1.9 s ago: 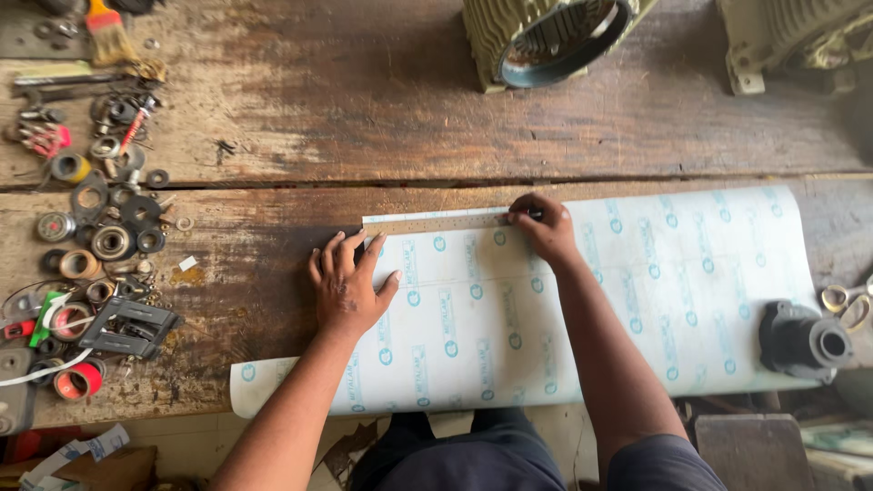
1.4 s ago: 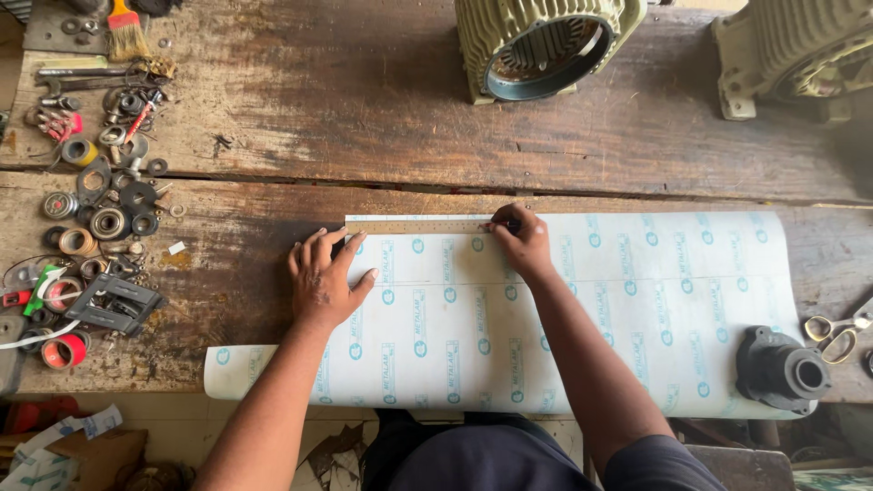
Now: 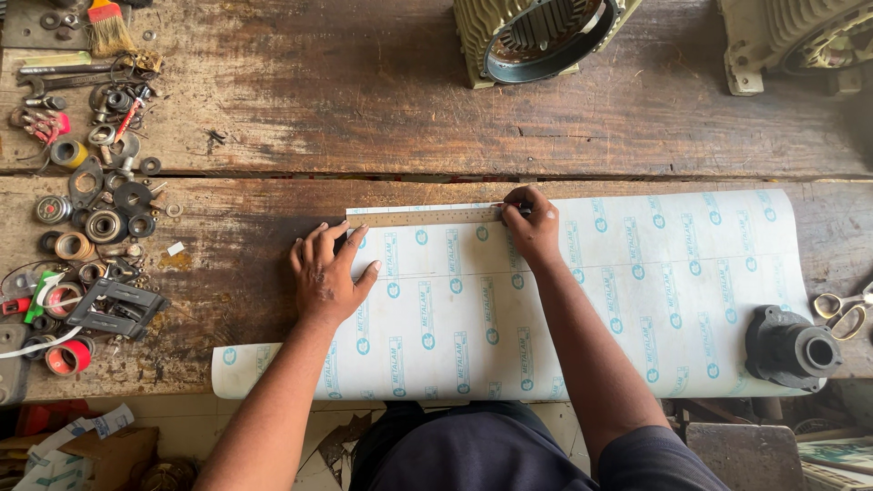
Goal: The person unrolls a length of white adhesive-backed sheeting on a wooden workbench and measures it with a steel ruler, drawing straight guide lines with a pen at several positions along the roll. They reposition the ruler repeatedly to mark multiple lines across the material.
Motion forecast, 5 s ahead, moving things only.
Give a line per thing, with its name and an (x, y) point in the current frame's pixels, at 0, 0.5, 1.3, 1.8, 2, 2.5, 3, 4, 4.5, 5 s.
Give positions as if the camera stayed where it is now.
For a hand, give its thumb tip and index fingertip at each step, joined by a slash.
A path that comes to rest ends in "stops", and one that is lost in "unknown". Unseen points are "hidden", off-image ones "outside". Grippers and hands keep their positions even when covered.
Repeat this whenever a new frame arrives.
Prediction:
steel ruler: (436, 217) (436, 216) (437, 217) (438, 216) (436, 217) (437, 218) (437, 217) (528, 218) (578, 203) (588, 209)
red pen: (513, 207) (513, 205) (535, 208) (538, 209) (533, 206) (536, 209) (537, 207) (570, 220) (539, 209) (554, 220)
left hand: (377, 265)/(362, 231) (376, 265)/(363, 232) (375, 266)/(361, 232) (375, 267)/(361, 231) (375, 267)/(360, 232) (375, 267)/(360, 233) (375, 265)/(360, 231) (476, 271)/(452, 226) (508, 264)/(490, 219) (518, 268)/(502, 226)
right hand: (508, 205)/(507, 201) (506, 201)/(506, 200) (524, 206)/(524, 203) (530, 209)/(531, 207) (529, 203)/(531, 200) (526, 206)/(528, 202) (528, 204)/(528, 200) (539, 251)/(560, 222) (518, 247)/(532, 215) (528, 258)/(544, 224)

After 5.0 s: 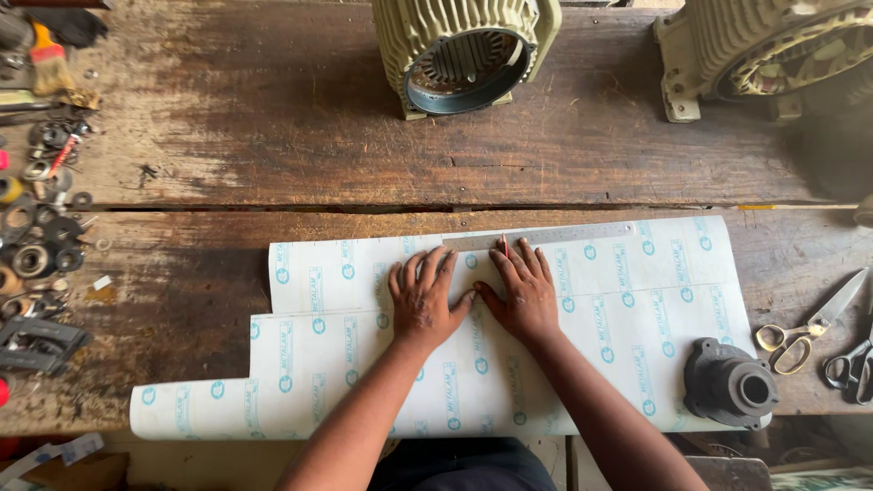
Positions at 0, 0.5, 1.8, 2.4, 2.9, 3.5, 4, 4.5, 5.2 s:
red pen: (505, 247) (514, 255) (505, 265) (499, 256) (493, 245) (488, 244) (506, 236) stops
right hand: (480, 285)/(495, 251) (489, 295)/(503, 259) (481, 304)/(495, 267) (494, 256)/(494, 246) (483, 247)/(484, 240) (480, 244)/(480, 237) (496, 236)/(496, 231) (504, 242)/(506, 239) (500, 242)/(500, 238)

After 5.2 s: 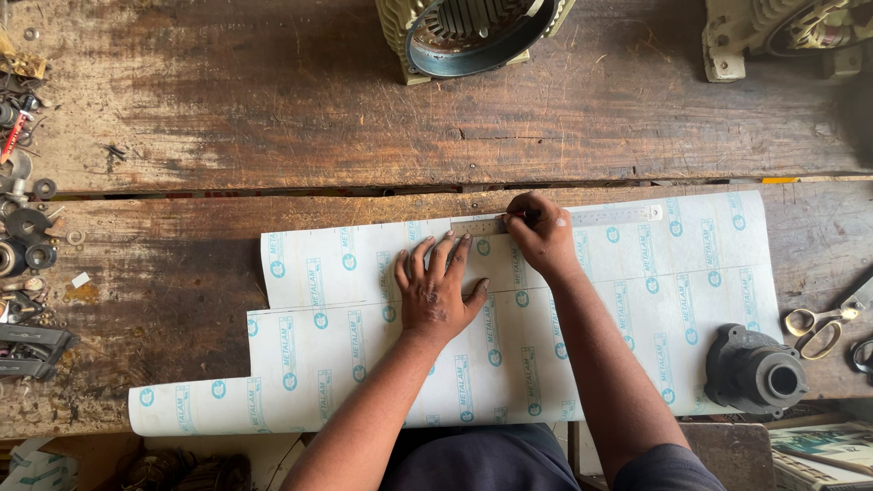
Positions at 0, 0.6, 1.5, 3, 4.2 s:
red pen: (521, 214) (535, 221) (535, 221) (549, 215) (554, 213)
right hand: (510, 216)/(510, 212) (525, 223)/(527, 218) (526, 221)/(526, 217) (542, 213)/(541, 210) (549, 214)/(548, 209)

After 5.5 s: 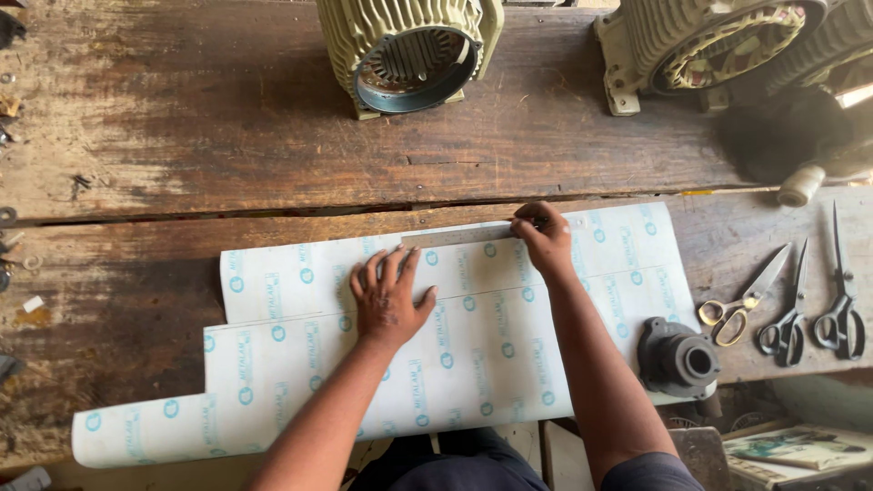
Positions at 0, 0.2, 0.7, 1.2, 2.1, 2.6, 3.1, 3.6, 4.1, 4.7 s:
red pen: (527, 221) (512, 226) (497, 229) (502, 229) (506, 227) (520, 216) (519, 226) stops
left hand: (432, 291)/(414, 251) (426, 290)/(407, 251) (417, 291)/(398, 253) stops
right hand: (517, 218)/(517, 213) (503, 225)/(504, 220) (489, 233)/(487, 228) (497, 227)/(495, 225) (498, 225)/(498, 223) (510, 215)/(509, 212) (510, 228)/(508, 224) (514, 226)/(511, 222) stops

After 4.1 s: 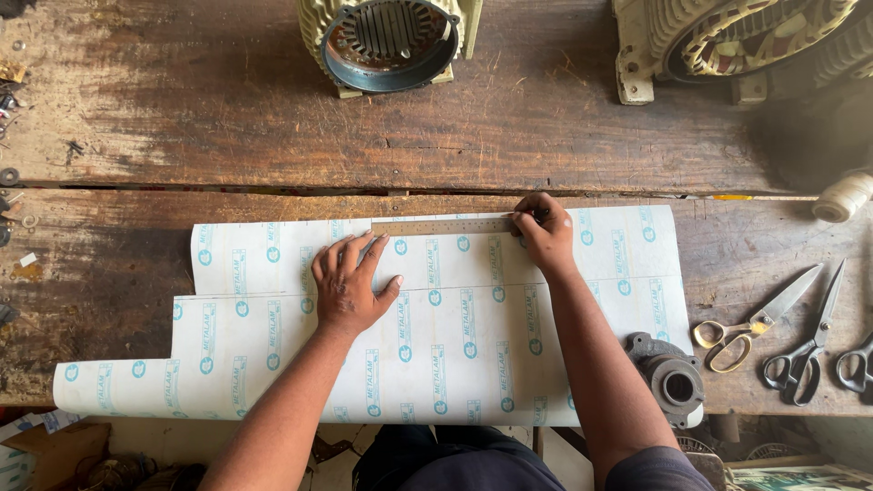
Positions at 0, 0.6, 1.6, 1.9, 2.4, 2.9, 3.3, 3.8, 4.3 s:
red pen: (527, 214) (522, 218) (530, 222) (536, 222) (543, 219) (538, 217) (538, 216) (550, 223) (553, 223)
right hand: (519, 215)/(517, 212) (514, 216)/(513, 214) (521, 224)/(520, 220) (528, 221)/(527, 217) (535, 219)/(533, 216) (534, 217)/(532, 211) (534, 216)/(531, 213) (546, 221)/(545, 218) (545, 223)/(544, 219)

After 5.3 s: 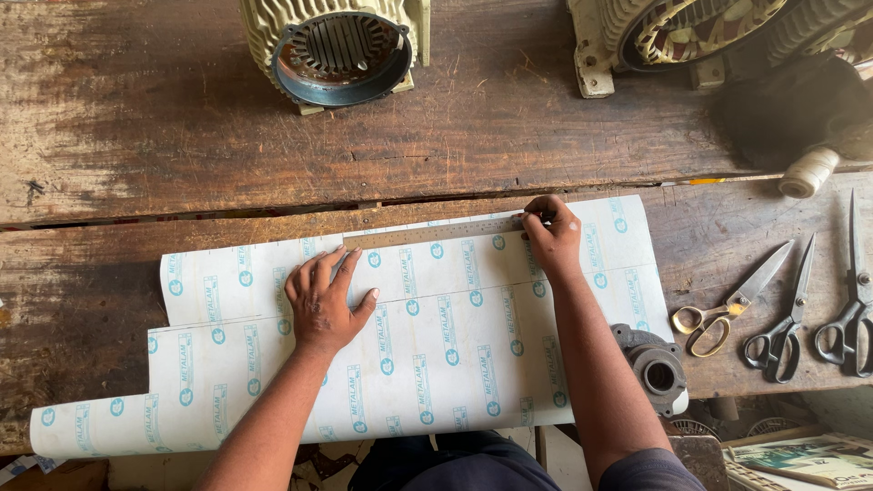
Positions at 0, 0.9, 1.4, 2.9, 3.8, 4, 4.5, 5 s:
steel ruler: (443, 232) (441, 236) (428, 236) (428, 236) (428, 236) (428, 236) (441, 265) (475, 310)
red pen: (535, 215) (554, 215) (666, 290) (701, 214) (574, 247) stops
black metal flanged housing: (649, 368) (649, 368) (628, 345) (669, 261) (687, 251) stops
left hand: (375, 292)/(355, 254) (380, 283)/(361, 246) (394, 272)/(377, 233) (309, 331)/(239, 304) (311, 335)/(244, 304) (377, 316)/(346, 272) (477, 286)/(447, 243) (435, 321)/(393, 275)
right hand: (529, 213)/(527, 210) (556, 214)/(556, 210) (601, 312)/(656, 284) (638, 240)/(682, 216) (533, 292)/(564, 250) stops

